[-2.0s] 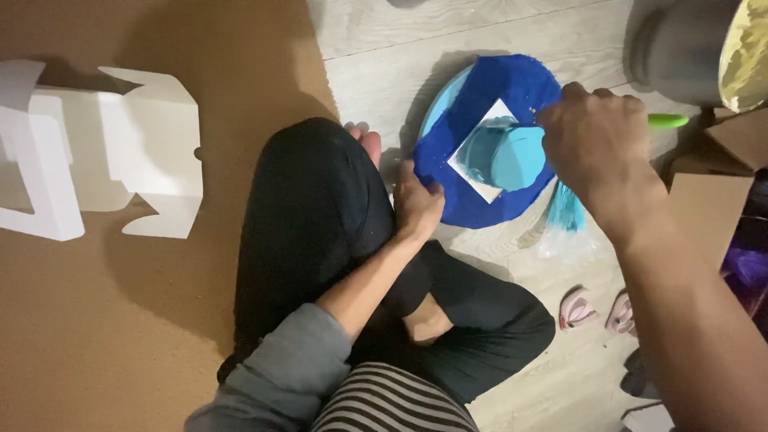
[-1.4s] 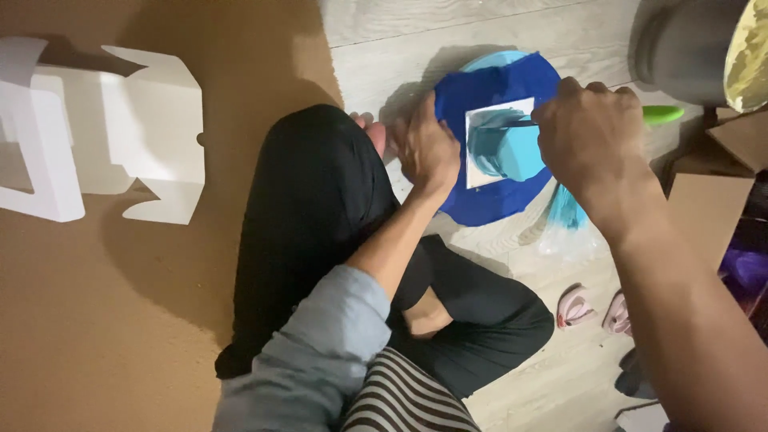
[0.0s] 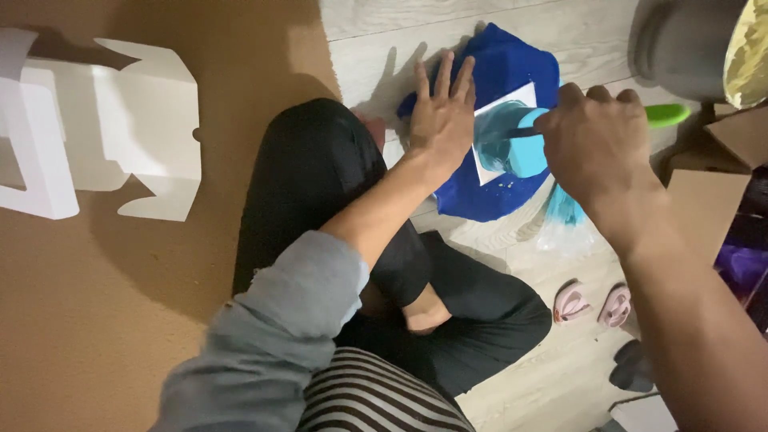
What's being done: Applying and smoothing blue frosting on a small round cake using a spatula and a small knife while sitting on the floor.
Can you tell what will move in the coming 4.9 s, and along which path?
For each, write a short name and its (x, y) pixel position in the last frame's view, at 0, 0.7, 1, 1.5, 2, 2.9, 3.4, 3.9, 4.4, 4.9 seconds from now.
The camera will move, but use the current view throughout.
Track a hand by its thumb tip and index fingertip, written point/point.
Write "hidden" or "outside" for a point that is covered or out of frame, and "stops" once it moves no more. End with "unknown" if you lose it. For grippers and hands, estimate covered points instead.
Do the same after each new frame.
green-handled frosting knife: (594, 122) (593, 110) (584, 116) (605, 121) (597, 117) (613, 117) (589, 118) (589, 121) (586, 121) (596, 117)
left hand: (463, 116)/(468, 78) (446, 188)/(444, 154) (446, 167)/(445, 133) (449, 142)/(450, 113) (448, 146)/(449, 117) (449, 148)/(450, 118) (447, 144)/(446, 126) (451, 138)/(453, 108) (451, 136)/(446, 126) (447, 143)/(448, 117)
right hand: (560, 115)/(559, 122) (569, 99)/(555, 110) (552, 103)/(569, 114) (593, 112)/(560, 115) (572, 109)/(562, 116) (583, 110)/(576, 105) (559, 110)/(565, 120) (554, 115)/(561, 125) (557, 118)/(557, 127) (582, 109)/(574, 111)

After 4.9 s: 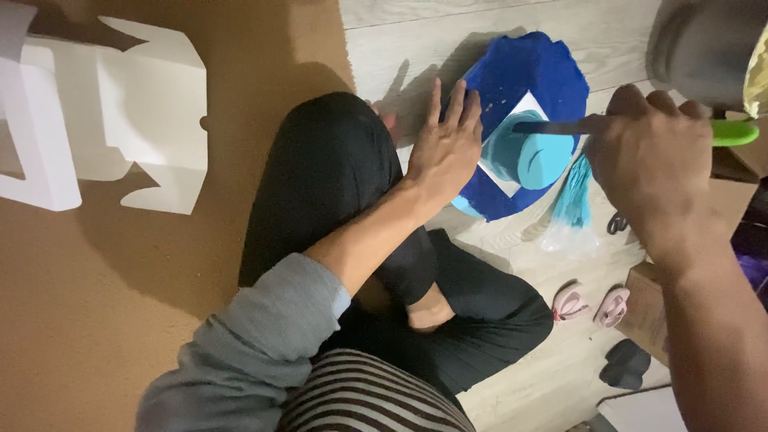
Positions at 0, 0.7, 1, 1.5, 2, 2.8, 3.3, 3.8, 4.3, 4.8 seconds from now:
green-handled frosting knife: (630, 130) (623, 126) (617, 125) (617, 124) (619, 123) (640, 116) (623, 122) stops
left hand: (466, 142)/(468, 114) (473, 136)/(472, 117) (467, 135)/(474, 99) (471, 129)/(470, 113) (466, 135)/(463, 127) (467, 141)/(464, 131) (470, 134)/(466, 119) (471, 138)/(468, 125) (469, 135)/(472, 115) (472, 130)/(473, 113)
right hand: (616, 119)/(607, 121) (594, 121)/(584, 120) (590, 116)/(580, 117) (584, 114)/(576, 118) (585, 105)/(583, 116) (615, 101)/(607, 106) (589, 105)/(591, 113) (596, 105)/(587, 114) (590, 104)/(593, 115) (600, 108)/(573, 113)

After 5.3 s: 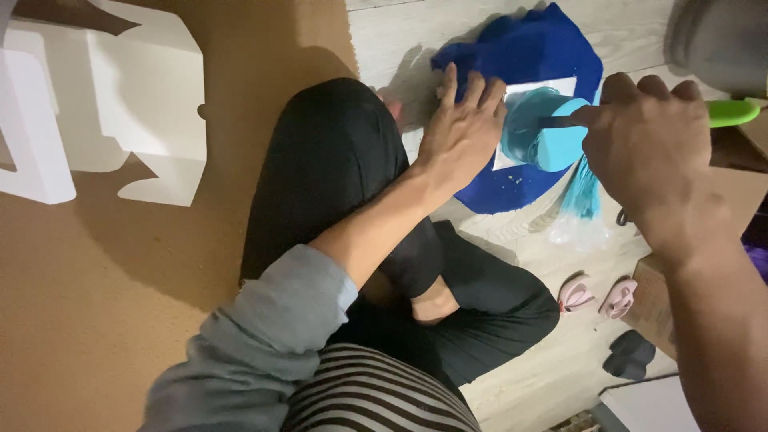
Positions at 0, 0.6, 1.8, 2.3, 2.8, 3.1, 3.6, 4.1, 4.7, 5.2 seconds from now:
green-handled frosting knife: (642, 118) (643, 121) (642, 126) (649, 113) (640, 115) (635, 121) (646, 119) (690, 119) (642, 127) (639, 124)
right hand: (610, 109)/(583, 110) (610, 107)/(591, 115) (615, 113)/(594, 123) (609, 95)/(641, 105) (613, 103)/(598, 104) (606, 110)/(596, 114) (604, 108)/(599, 110) (629, 105)/(629, 105) (602, 103)/(623, 118) (602, 108)/(605, 111)

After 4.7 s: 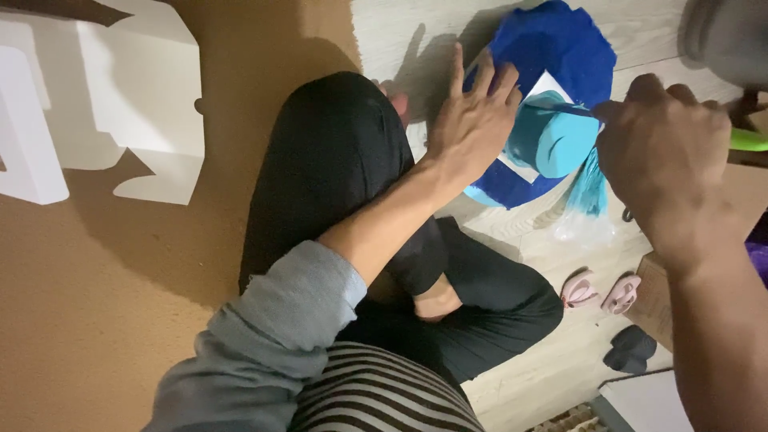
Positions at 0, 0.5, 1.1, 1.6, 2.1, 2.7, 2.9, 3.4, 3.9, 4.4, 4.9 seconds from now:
green-handled frosting knife: (660, 125) (657, 122) (651, 121) (651, 120) (652, 119) (643, 123) (630, 156) (618, 304) (651, 365) (580, 382) (537, 309)
turntable covered with dark blue cloth: (540, 106) (538, 107) (537, 111) (537, 109) (536, 109) (528, 115) (525, 124) (558, 151) (565, 140) stops
small blue frosted cake on white board: (554, 136) (554, 135) (550, 137) (551, 135) (549, 133) (545, 134) (546, 140) (588, 155) (609, 157) stops
left hand: (498, 108)/(501, 85) (493, 107)/(489, 99) (492, 109)/(491, 94) (491, 112)/(490, 105) (499, 103)/(499, 89) (500, 92)/(517, 66) (496, 61)/(518, 18) (524, 122)/(541, 111) (530, 255)/(491, 238) (479, 367)/(457, 351) (521, 281)/(517, 263)
right hand: (619, 99)/(639, 115) (619, 104)/(621, 108) (620, 103)/(612, 103) (621, 108)/(612, 101) (617, 101)/(611, 99) (613, 108)/(601, 112) (612, 164)/(582, 152) (642, 334)/(641, 312) outside/(683, 408) outside/(625, 420) (569, 355)/(577, 331)

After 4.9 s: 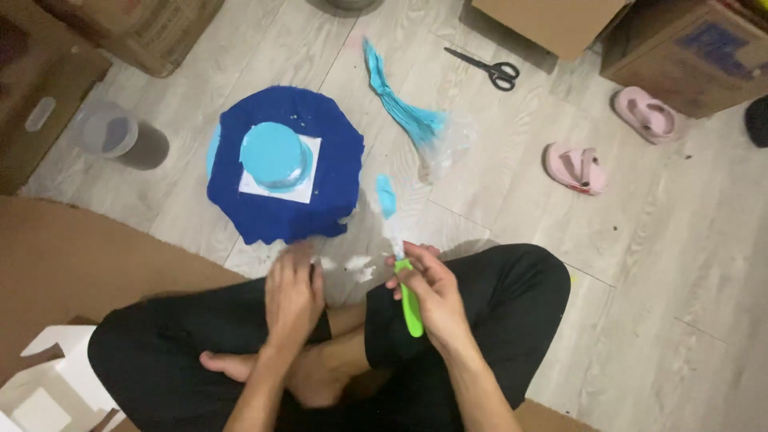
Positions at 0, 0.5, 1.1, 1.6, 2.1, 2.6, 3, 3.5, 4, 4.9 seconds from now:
green-handled frosting knife: (400, 254) (405, 201) (565, 89) (545, 119) (366, 114) (308, 87) (184, 133) stops
turntable covered with dark blue cloth: (286, 164) (292, 135) (286, 147) stops
small blue frosted cake on white board: (276, 157) (284, 120) (282, 131) stops
piping bag of blue frosting: (403, 110) (403, 110) (403, 110) (403, 110) (403, 110) (403, 110) (403, 110) (509, 151) (428, 198) (304, 149)
left hand: (320, 266)/(313, 257) (253, 199)/(247, 171) (242, 263)/(225, 239) (252, 266)/(248, 252) (244, 256)/(241, 241) (244, 255)/(241, 241) (242, 250)/(238, 236) (439, 275)/(398, 171) (510, 304)/(519, 238) (338, 226)/(316, 203)
right hand: (403, 274)/(400, 245) (404, 230)/(400, 209) (533, 150)/(543, 126) (531, 171)/(528, 149) (386, 161)/(385, 137) (329, 129)/(337, 110) (426, 102)/(425, 74) (475, 155)/(467, 100) (368, 174)/(366, 189) (241, 112)/(246, 148)

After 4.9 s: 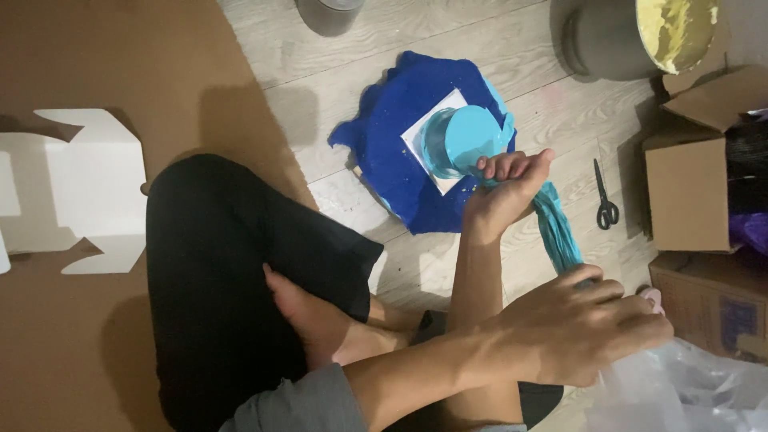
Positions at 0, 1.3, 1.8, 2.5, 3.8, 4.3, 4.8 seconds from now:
piping bag of blue frosting: (550, 214) (556, 215) (555, 211) (555, 203) (601, 198) (601, 159) (579, 145)
left hand: (624, 341)/(654, 326) (626, 339)/(667, 328) (629, 330)/(653, 322) (628, 322)/(654, 314) (659, 320)/(685, 311) (639, 284)/(672, 273) (624, 272)/(649, 266)
right hand: (554, 155)/(519, 178) (556, 159)/(528, 176) (554, 152)/(525, 171) (551, 139)/(516, 162) (610, 140)/(570, 154) (606, 99)/(567, 118) (578, 83)/(539, 111)

